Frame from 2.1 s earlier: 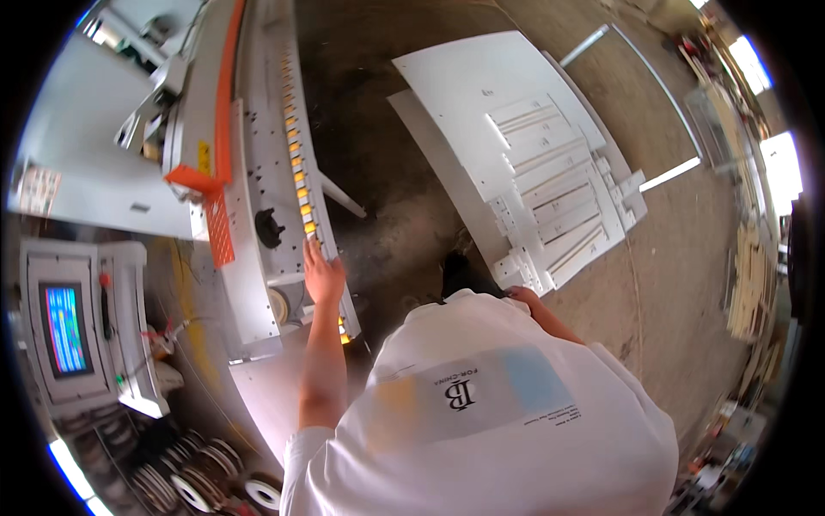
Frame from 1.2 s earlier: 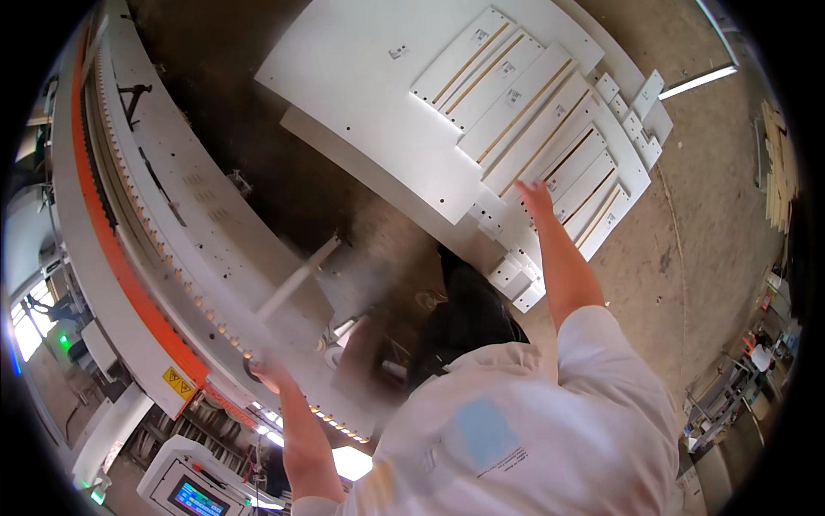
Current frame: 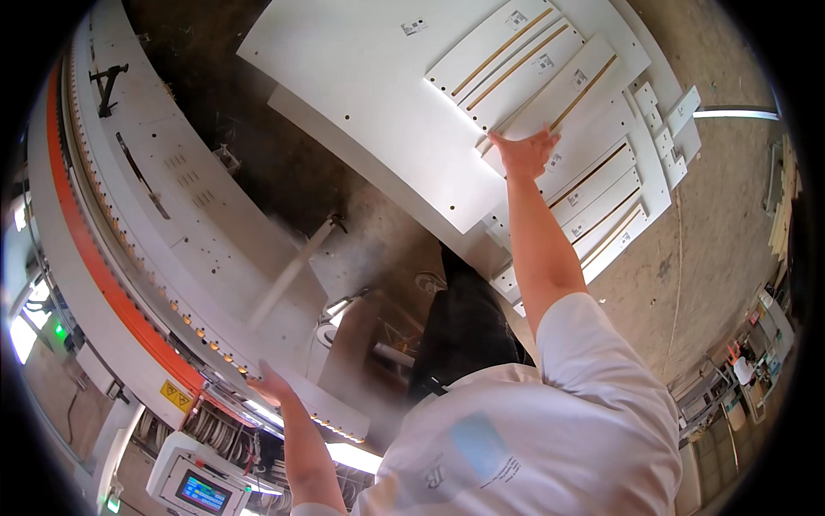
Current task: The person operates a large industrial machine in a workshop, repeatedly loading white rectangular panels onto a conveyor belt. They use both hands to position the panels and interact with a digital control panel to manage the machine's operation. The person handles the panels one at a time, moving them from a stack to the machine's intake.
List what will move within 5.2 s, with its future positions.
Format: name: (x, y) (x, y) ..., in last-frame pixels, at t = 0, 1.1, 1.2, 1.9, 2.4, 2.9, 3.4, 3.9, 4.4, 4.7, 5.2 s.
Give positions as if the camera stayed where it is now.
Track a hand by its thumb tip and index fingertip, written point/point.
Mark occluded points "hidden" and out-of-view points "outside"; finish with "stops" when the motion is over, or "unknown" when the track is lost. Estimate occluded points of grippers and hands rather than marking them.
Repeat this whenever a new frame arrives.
long white grooved panel: (552, 104) (557, 141) (549, 145) (455, 260) (365, 426) (279, 422) (278, 422) (257, 409) hidden hidden hidden
long white grooved panel: (583, 137) (527, 133) (534, 134) (474, 272) (395, 411) (401, 382) (383, 391) (399, 381) (386, 427) (342, 452) (284, 435)
left hand: (260, 361)/(248, 376) (258, 359)/(247, 375) (258, 359)/(247, 373) (332, 359)/(289, 353) (382, 432)/(349, 445) (336, 425)/(318, 429) (306, 418)/(295, 419) (275, 399)/(263, 401) (393, 438)/(362, 439) (375, 437)/(348, 442) (327, 420)/(313, 423)
right hand: (495, 136)/(550, 128) (540, 164)/(551, 173) (533, 165)/(540, 170) (437, 287)/(436, 271) (390, 413)/(375, 380) (395, 395)/(389, 369) (381, 408)/(378, 377) (396, 398)/(393, 370) (391, 416)/(386, 388) (375, 420)/(371, 399) (377, 413)/(372, 391)

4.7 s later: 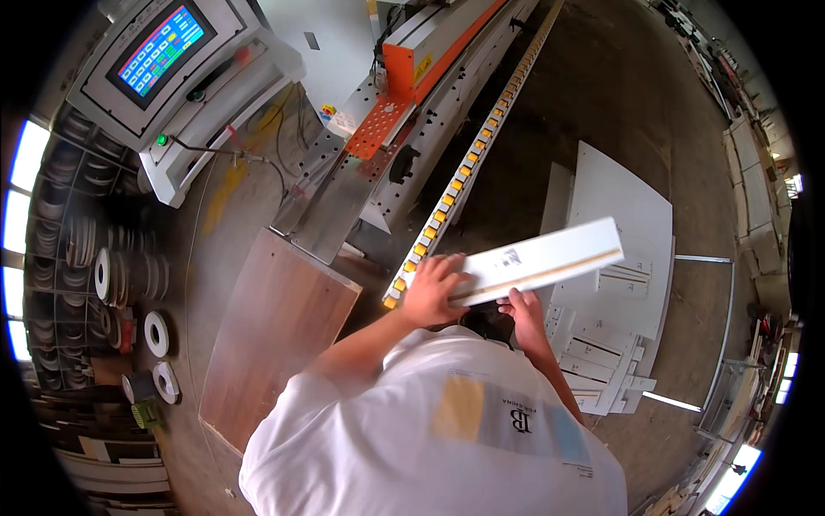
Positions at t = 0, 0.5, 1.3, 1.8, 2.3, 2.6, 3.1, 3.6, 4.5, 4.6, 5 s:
long white grooved panel: (531, 263) (370, 199) (339, 189) (339, 187) (339, 188) (339, 188) (339, 187) (345, 177) hidden hidden hidden
left hand: (462, 308)/(471, 277) (354, 260)/(342, 242) (334, 229)/(325, 216) (331, 230)/(323, 218) (333, 229)/(324, 215) (334, 229)/(325, 215) (334, 228)/(325, 215) (348, 205)/(337, 191) (491, 300)/(498, 291) (498, 301)/(504, 293) (546, 296)/(549, 288)
right hand: (513, 290)/(507, 282) (502, 293)/(503, 282) (510, 350)/(517, 345) (506, 343)/(511, 339) (508, 341)/(512, 337) (509, 339)/(514, 335) (510, 337)/(514, 332) (513, 341)/(518, 336) (524, 347)/(526, 347) (529, 345)/(529, 345) (525, 366)/(521, 367)

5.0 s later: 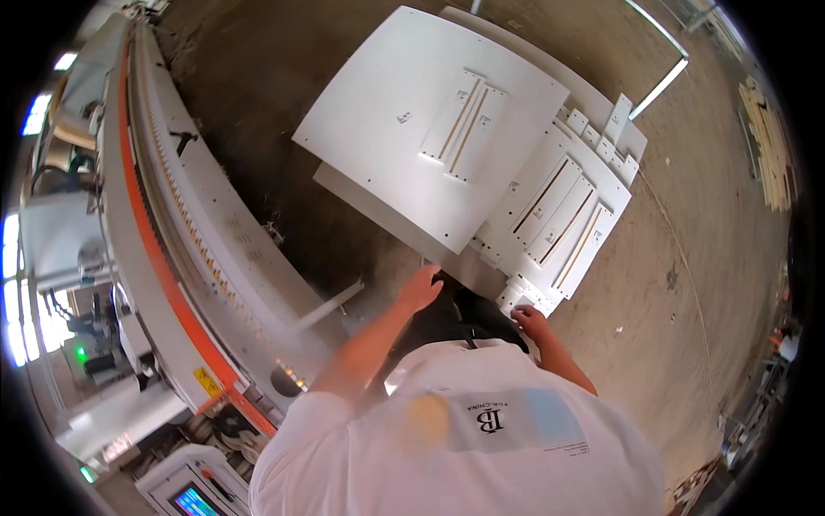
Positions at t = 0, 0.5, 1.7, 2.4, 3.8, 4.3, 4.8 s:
short white grooved panel: (476, 133) (482, 128) (501, 134) (456, 108) (402, 330) (308, 436) (292, 439)
short white grooved panel: (450, 116) (450, 116) (450, 116) hidden (434, 243) (416, 252) (450, 245)
left hand: (440, 283)/(436, 267) (473, 177)/(457, 155) (501, 177)/(498, 149) (448, 156)/(439, 130) (431, 393)/(415, 383) (359, 439)/(345, 443) (318, 431)/(306, 434)
right hand: (513, 312)/(515, 309) (502, 357)/(503, 356) (497, 339)/(500, 339) (493, 332)/(496, 332) (430, 330)/(416, 326) (392, 359)/(378, 340) (413, 352)/(398, 335)

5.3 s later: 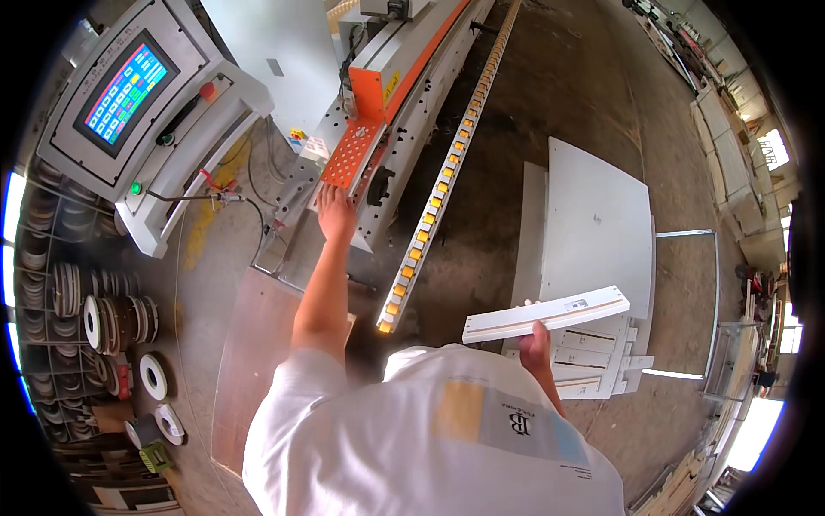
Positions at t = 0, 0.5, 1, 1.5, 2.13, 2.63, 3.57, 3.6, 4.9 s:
short white grooved panel: (547, 315) (545, 289) (420, 225) (318, 216) (316, 214) (317, 214) (319, 212) (318, 212) hidden
left hand: (350, 199)/(340, 183) (479, 341)/(494, 302) (391, 292)/(389, 269) (322, 260)/(312, 245) (322, 257)/(311, 243) (321, 256)/(311, 243) (322, 256)/(312, 242) (322, 256)/(312, 242) (402, 243)/(405, 225)
right hand: (538, 323)/(537, 303) (522, 315)/(523, 277) (520, 297)/(505, 297) (702, 386)/(642, 400) (696, 487)/(675, 493) (686, 485)/(676, 490) (673, 486)/(663, 493) (672, 486)/(661, 493) (552, 361)/(533, 375)

